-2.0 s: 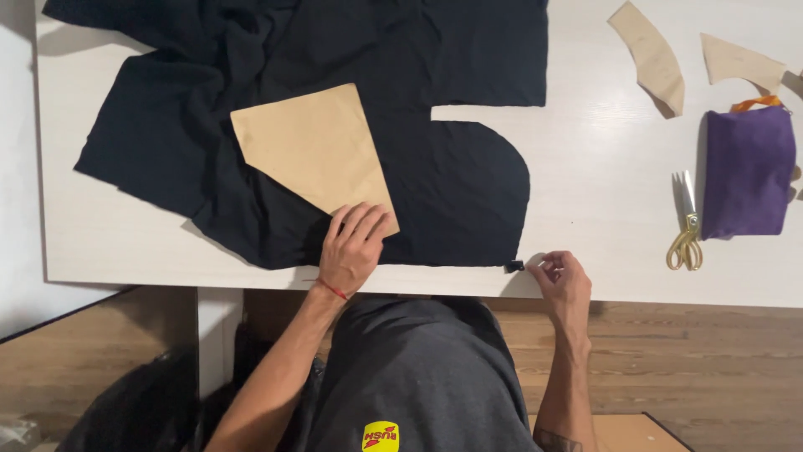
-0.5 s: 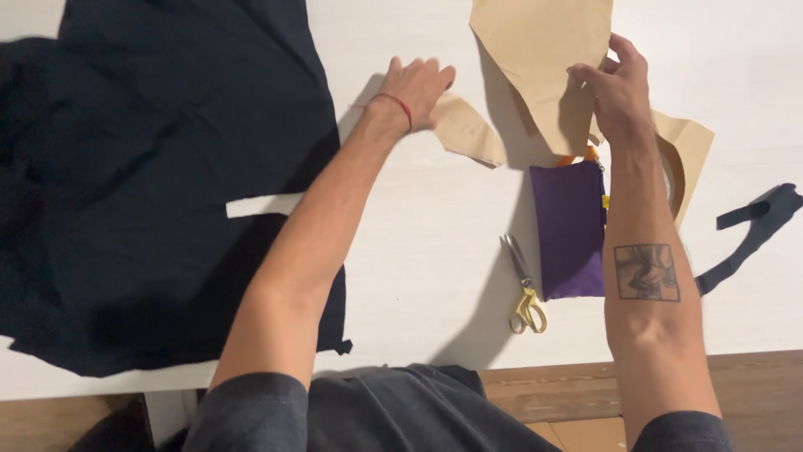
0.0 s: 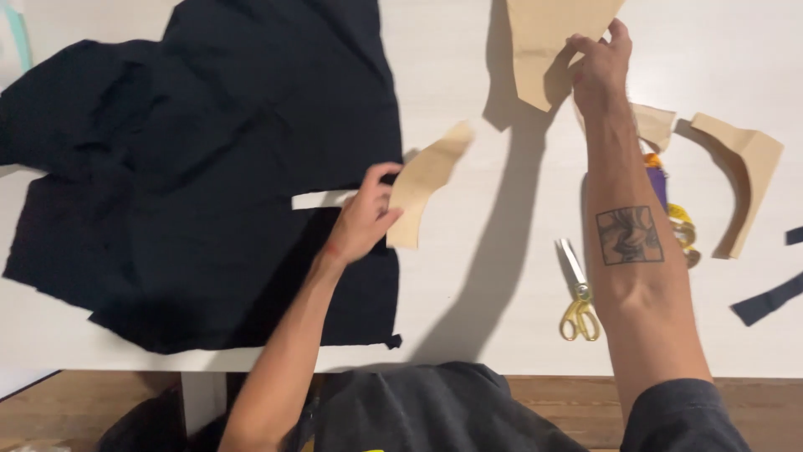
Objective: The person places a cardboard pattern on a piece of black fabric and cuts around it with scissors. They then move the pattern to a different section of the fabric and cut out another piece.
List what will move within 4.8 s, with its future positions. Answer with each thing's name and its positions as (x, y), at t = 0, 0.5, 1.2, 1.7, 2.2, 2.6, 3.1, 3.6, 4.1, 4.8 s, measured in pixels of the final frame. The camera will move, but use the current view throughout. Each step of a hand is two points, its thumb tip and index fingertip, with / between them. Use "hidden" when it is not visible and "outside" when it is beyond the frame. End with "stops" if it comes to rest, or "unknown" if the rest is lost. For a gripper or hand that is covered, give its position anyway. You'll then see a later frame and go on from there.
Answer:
large angular cardboard pattern: (555, 38) (463, 92) (463, 92) (463, 92) (463, 92) (463, 92) (463, 92) (463, 92) hidden hidden
small curved cardboard pattern: (423, 180) (337, 280) (327, 282) (328, 287) (337, 282) (318, 296) (355, 279) (327, 296) (356, 267) (357, 266)
left hand: (400, 212)/(399, 169) (343, 314)/(343, 284) (334, 318)/(330, 272) (337, 324)/(328, 273) (323, 282)/(317, 255) (305, 276)/(290, 240) (328, 294)/(316, 288) (317, 261)/(306, 238) (344, 239)/(330, 218) (345, 237)/(331, 220)
right hand: (575, 41)/(588, 20) (458, 219)/(461, 210) (353, 326)/(349, 302) (349, 327)/(367, 283) (364, 318)/(370, 300) (364, 321)/(362, 307) (353, 291)/(354, 273) (345, 313)/(351, 280) (386, 302)/(411, 292) (397, 312)/(386, 302)

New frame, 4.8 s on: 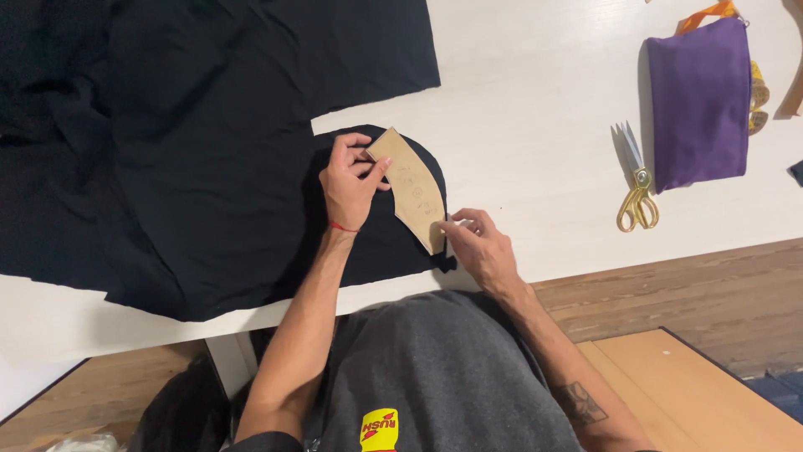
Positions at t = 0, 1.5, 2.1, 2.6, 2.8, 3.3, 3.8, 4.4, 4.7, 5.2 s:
left hand: (388, 160)/(368, 142) (382, 166)/(359, 139) (393, 167)/(372, 140) (380, 161)/(373, 146) (408, 176)/(407, 169) (440, 226)/(410, 181) (439, 241)/(411, 182) (434, 249)/(409, 183) stops
right hand: (453, 234)/(441, 225) (433, 271)/(427, 256) (436, 273)/(432, 251) (440, 271)/(433, 252) (441, 270)/(433, 253) (476, 252)/(471, 242) (455, 287)/(447, 278) (490, 280)/(488, 275) (628, 225)/(638, 221) (626, 224)/(647, 221)

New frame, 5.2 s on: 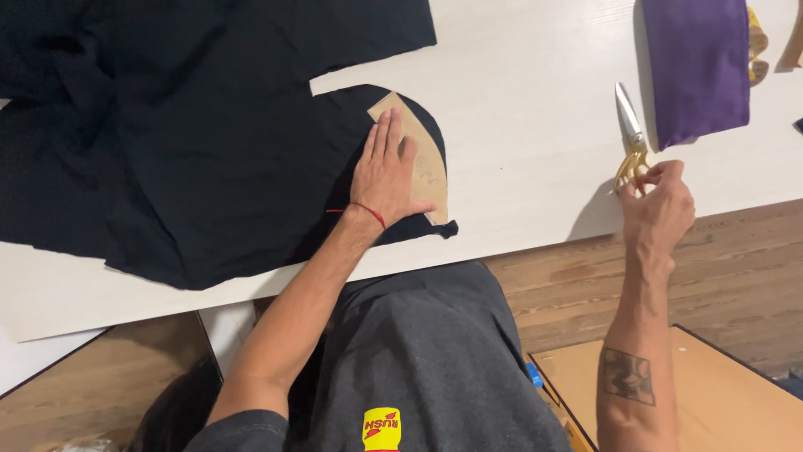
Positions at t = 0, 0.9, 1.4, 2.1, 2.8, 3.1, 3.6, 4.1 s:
gold-handled scissors: (636, 143) (501, 236) (495, 228) (496, 226) (492, 225) (486, 224) stops
left hand: (432, 209)/(408, 139) (436, 210)/(410, 139) (438, 211)/(410, 141) (432, 205)/(425, 168) (432, 232)/(423, 188) stops
right hand: (631, 180)/(653, 173) (522, 251)/(557, 258) (512, 238)/(537, 243) (517, 237)/(535, 245) (509, 238)/(532, 240) (495, 247)/(517, 242) stops

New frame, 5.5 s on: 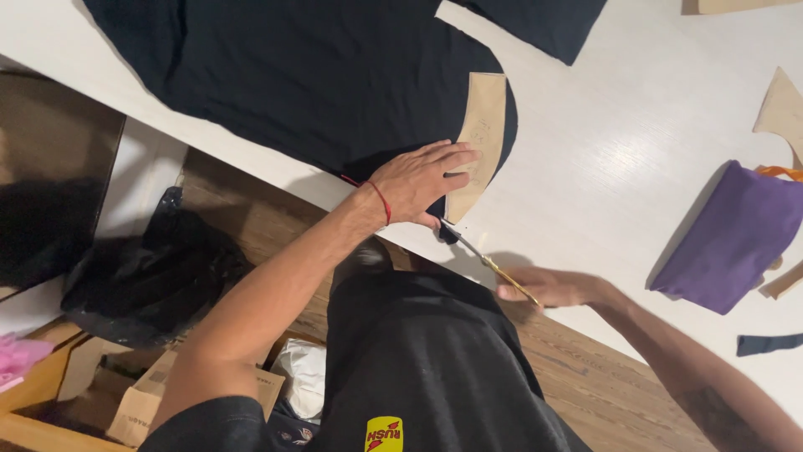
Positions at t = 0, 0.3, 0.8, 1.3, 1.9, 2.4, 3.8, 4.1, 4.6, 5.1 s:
gold-handled scissors: (487, 261) (517, 277) (478, 259) (470, 260) (468, 237) (466, 230) (474, 226) (474, 228) (479, 221) (484, 214)
left hand: (437, 230)/(461, 183) (457, 246)/(457, 185) (456, 207)/(466, 175) (468, 220)/(470, 181) (477, 193)/(467, 170) (472, 188)/(456, 170) stops
right hand: (492, 294)/(513, 303) (528, 292)/(528, 325) (478, 276)/(455, 293) (487, 269)/(460, 327) (457, 252)/(445, 278) (451, 244)/(441, 265) (462, 239)/(452, 264) (456, 243)/(453, 267) (463, 235)/(455, 262) (470, 227)/(465, 255)

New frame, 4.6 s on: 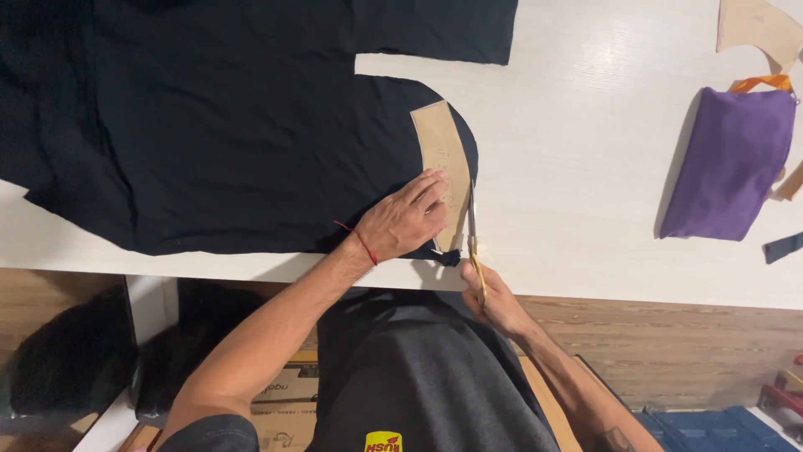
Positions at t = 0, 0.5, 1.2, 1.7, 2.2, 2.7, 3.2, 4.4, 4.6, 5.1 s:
gold-handled scissors: (473, 242) (476, 235) (480, 227) (481, 225) (482, 220) (481, 212) (482, 207) (480, 199) (480, 193) (479, 190)
left hand: (450, 218)/(434, 208) (451, 218)/(431, 211) (450, 219)/(430, 210) (450, 220)/(430, 209) (450, 220)/(432, 209) (450, 220)/(433, 208) (451, 220)/(435, 208) (446, 222)/(444, 175) stops
right hand: (463, 263)/(464, 287) (466, 254)/(471, 279) (473, 247)/(480, 274) (470, 250)/(480, 272) (474, 243)/(483, 266) (475, 235)/(481, 256) (474, 234)/(482, 253) (473, 227)/(482, 247) (472, 217)/(481, 241) (468, 215)/(478, 237)

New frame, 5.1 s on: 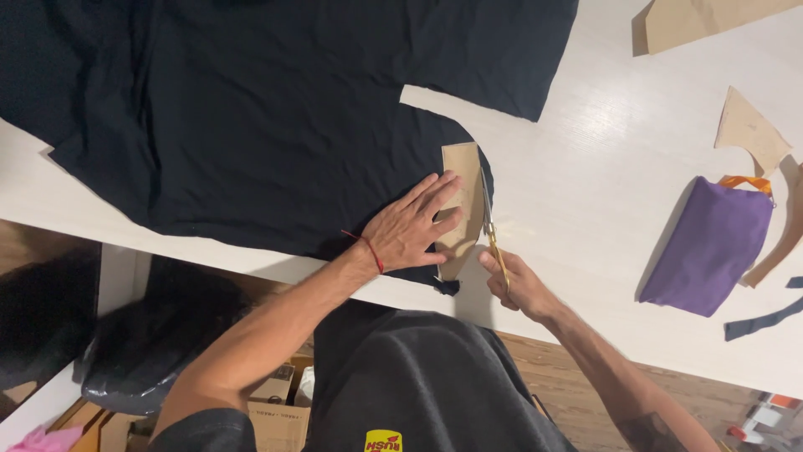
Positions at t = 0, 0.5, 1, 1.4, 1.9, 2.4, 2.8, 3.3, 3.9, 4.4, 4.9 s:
gold-handled scissors: (491, 230) (490, 225) (491, 221) (491, 214) (489, 208) (490, 202) (492, 206) (491, 200) (492, 200) (491, 196) (511, 190)
right hand: (477, 251)/(481, 273) (478, 247)/(482, 269) (478, 242)/(483, 264) (477, 234)/(482, 258) (481, 224)/(483, 252) (478, 217)/(481, 246) (482, 221)/(488, 248) (476, 220)/(484, 244) (478, 223)/(486, 246) (479, 217)/(486, 242) (508, 208)/(502, 233)

